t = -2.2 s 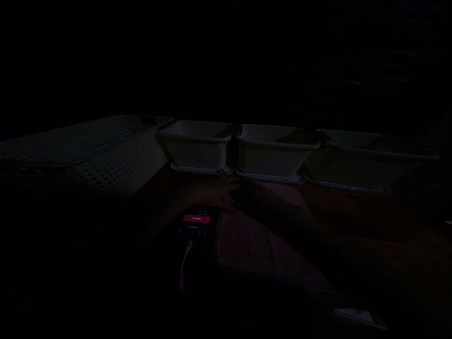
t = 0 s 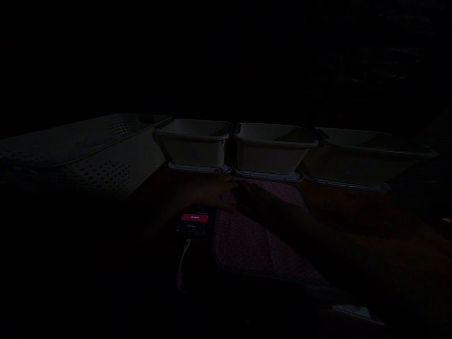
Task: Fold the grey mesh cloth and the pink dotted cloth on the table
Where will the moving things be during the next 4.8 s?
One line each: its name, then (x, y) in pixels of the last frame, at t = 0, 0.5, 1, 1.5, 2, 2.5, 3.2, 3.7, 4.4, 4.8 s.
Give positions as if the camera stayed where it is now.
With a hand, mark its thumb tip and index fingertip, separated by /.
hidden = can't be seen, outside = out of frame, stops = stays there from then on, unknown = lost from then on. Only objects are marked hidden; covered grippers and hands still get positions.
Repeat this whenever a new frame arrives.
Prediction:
left hand: (233, 210)/(243, 188) (235, 210)/(244, 187) (232, 208)/(241, 188) (232, 209)/(240, 189) (233, 207)/(242, 189) (232, 207)/(240, 188) (232, 208)/(240, 189) (232, 209)/(242, 188) (232, 208)/(241, 188) (241, 199)/(247, 190)
right hand: (234, 206)/(230, 188) (235, 204)/(229, 187) (274, 191)/(266, 189) (277, 184)/(273, 187) (271, 187)/(268, 184) (273, 182)/(270, 182) (281, 186)/(277, 183) (261, 201)/(253, 186) (245, 212)/(242, 188) (245, 212)/(241, 188)

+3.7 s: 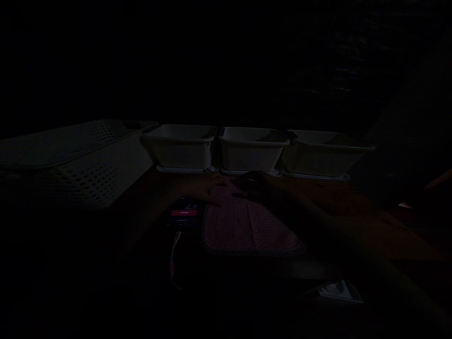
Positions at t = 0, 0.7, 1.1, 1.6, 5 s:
left hand: (220, 205)/(229, 186) (220, 204)/(228, 186) (228, 195)/(233, 187) (228, 210)/(238, 204) (226, 191)/(234, 185)
right hand: (245, 194)/(238, 182) (232, 207)/(229, 186) (232, 206)/(228, 186) (236, 204)/(227, 188) (247, 187)/(242, 184)

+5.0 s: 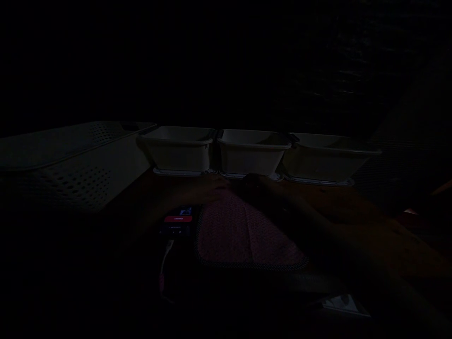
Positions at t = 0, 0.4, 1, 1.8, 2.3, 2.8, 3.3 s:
left hand: (224, 196)/(232, 189) (228, 205)/(237, 194) (226, 205)/(235, 194) (226, 205)/(233, 194) (216, 190)/(221, 184) (216, 188)/(222, 187) (215, 189)/(221, 182)
right hand: (246, 191)/(241, 188) (244, 197)/(241, 197) (254, 191)/(249, 187) (267, 185)/(264, 185) stops

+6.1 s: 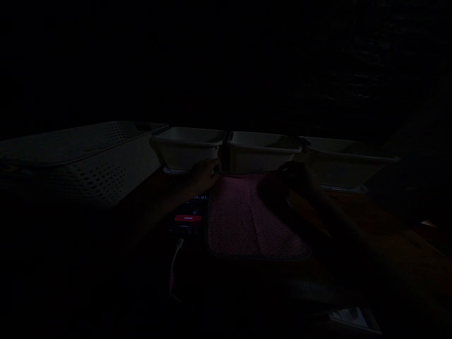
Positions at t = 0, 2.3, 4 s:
pink cloth with grey trim: (254, 214) (250, 205) (249, 201)
left hand: (218, 174)/(220, 173) (227, 195)/(228, 195) (226, 214)/(226, 209)
right hand: (281, 176)/(278, 173) (272, 189)/(270, 182) (288, 205)/(287, 207)

